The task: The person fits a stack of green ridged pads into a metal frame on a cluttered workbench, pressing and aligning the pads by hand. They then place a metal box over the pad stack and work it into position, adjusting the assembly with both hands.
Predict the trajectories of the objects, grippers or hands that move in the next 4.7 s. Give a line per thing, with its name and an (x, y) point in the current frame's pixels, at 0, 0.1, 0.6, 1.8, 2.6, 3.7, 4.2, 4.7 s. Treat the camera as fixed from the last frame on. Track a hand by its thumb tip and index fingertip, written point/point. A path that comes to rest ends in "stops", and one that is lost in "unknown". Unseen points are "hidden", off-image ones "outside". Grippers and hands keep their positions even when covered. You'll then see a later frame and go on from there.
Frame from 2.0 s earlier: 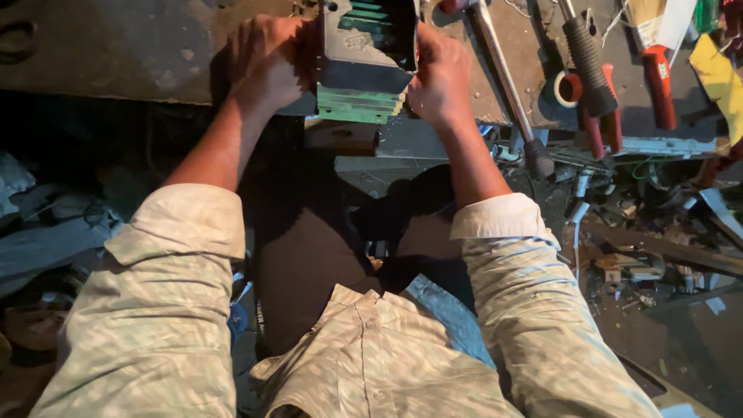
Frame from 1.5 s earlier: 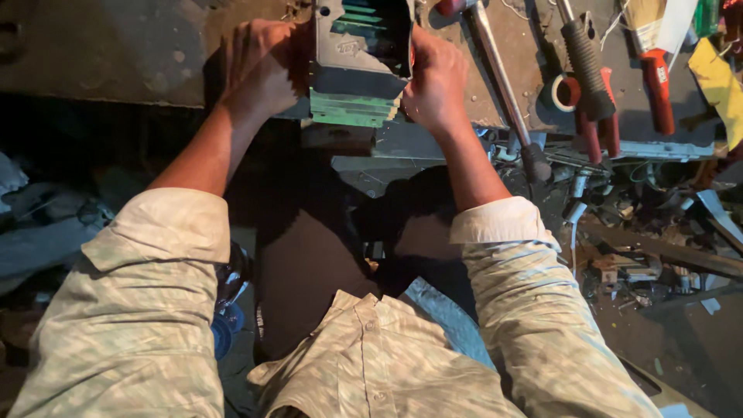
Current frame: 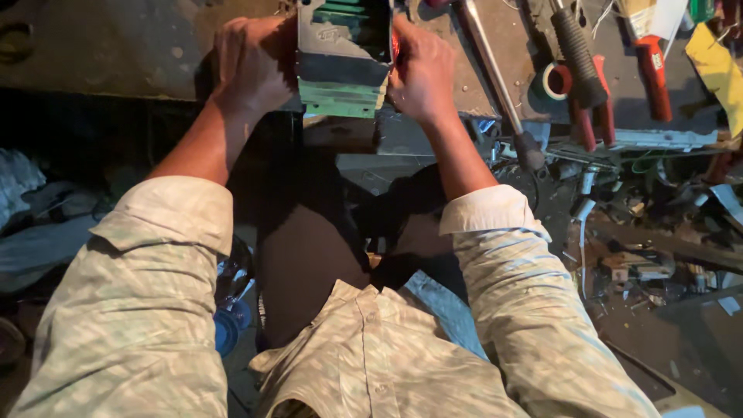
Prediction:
left hand: (317, 48)/(295, 46) (317, 50)/(299, 42) (309, 45)/(296, 45) (308, 39)/(287, 38) (305, 38)/(285, 37) (306, 34)/(284, 31) (307, 30)/outside (305, 35)/outside
right hand: (382, 51)/(391, 38) (386, 51)/(388, 32) (386, 50)/(394, 44) (393, 53)/(394, 42) (377, 49)/(394, 13) (381, 48)/(396, 17) (374, 46)/(389, 35) (374, 49)/(388, 29)

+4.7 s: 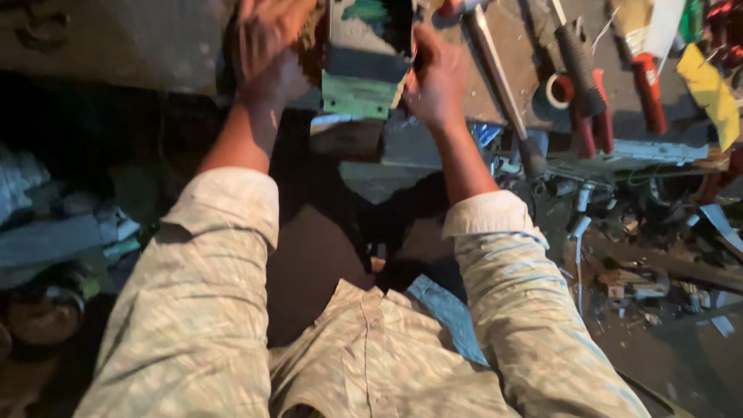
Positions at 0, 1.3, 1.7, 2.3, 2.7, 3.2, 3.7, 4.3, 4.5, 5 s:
right hand: (392, 50)/(405, 32) (388, 49)/(407, 30) (388, 46)/(406, 38) (383, 47)/(407, 48) (381, 47)/(403, 34) (384, 47)/(403, 42) (385, 47)/(404, 43) (389, 44)/(402, 23) (391, 43)/(403, 23) (387, 45)/(404, 29)

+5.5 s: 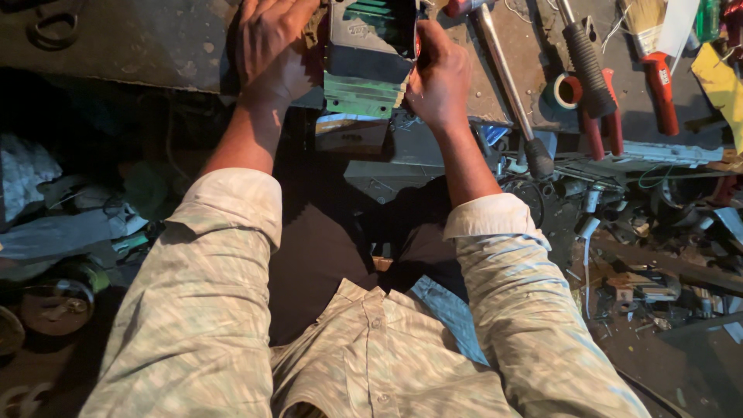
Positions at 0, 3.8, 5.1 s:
left hand: (329, 24)/outside (323, 32)/(310, 12) (325, 33)/(307, 12)
right hand: (395, 43)/(411, 31) (389, 52)/(397, 26) (390, 52)/(400, 33)

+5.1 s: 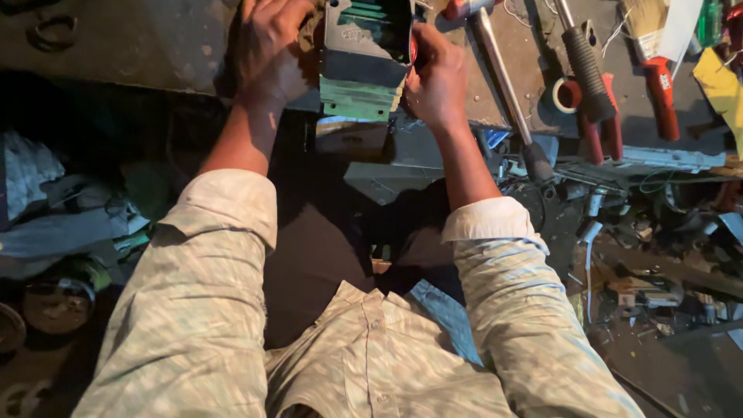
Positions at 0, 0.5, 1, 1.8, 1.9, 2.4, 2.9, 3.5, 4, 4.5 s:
right hand: (393, 53)/(403, 34) (395, 53)/(405, 33) (396, 52)/(402, 33) (397, 48)/(411, 23) (392, 53)/(408, 29) (399, 56)/(413, 50) (409, 64)/(410, 46) (396, 59)/(409, 49) (394, 59)/(411, 40) (405, 62)/(412, 33)

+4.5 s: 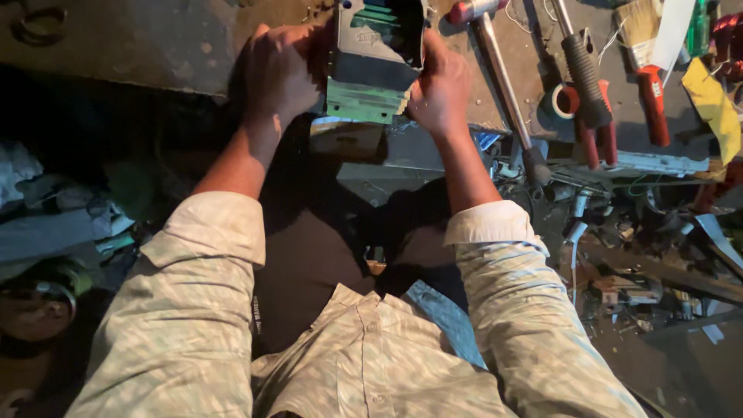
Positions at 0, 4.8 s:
left hand: (327, 54)/(314, 38) (318, 36)/(310, 3)
right hand: (408, 64)/(416, 35) (409, 58)/(425, 59)

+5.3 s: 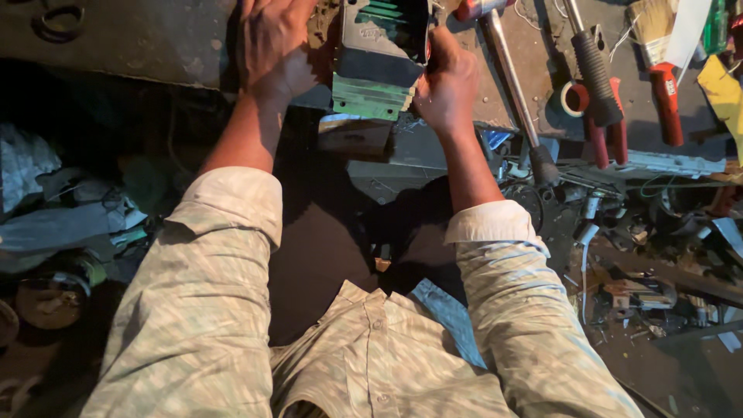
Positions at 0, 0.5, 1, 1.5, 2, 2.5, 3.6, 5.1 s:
green ribbed housing with metal box: (380, 57) (382, 58) (390, 53) (395, 51) (393, 49) (392, 47) (392, 46) (388, 42)
left hand: (329, 32)/outside (328, 29)/outside (331, 26)/outside (315, 11)/outside (339, 21)/outside (335, 20)/outside (319, 12)/outside (331, 19)/outside
right hand: (409, 51)/(432, 62) (402, 49)/(422, 51) (407, 55)/(417, 29) (411, 57)/(435, 14) (406, 53)/(432, 12) (402, 51)/(426, 7) (406, 49)/(420, 19) (408, 50)/(410, 11)

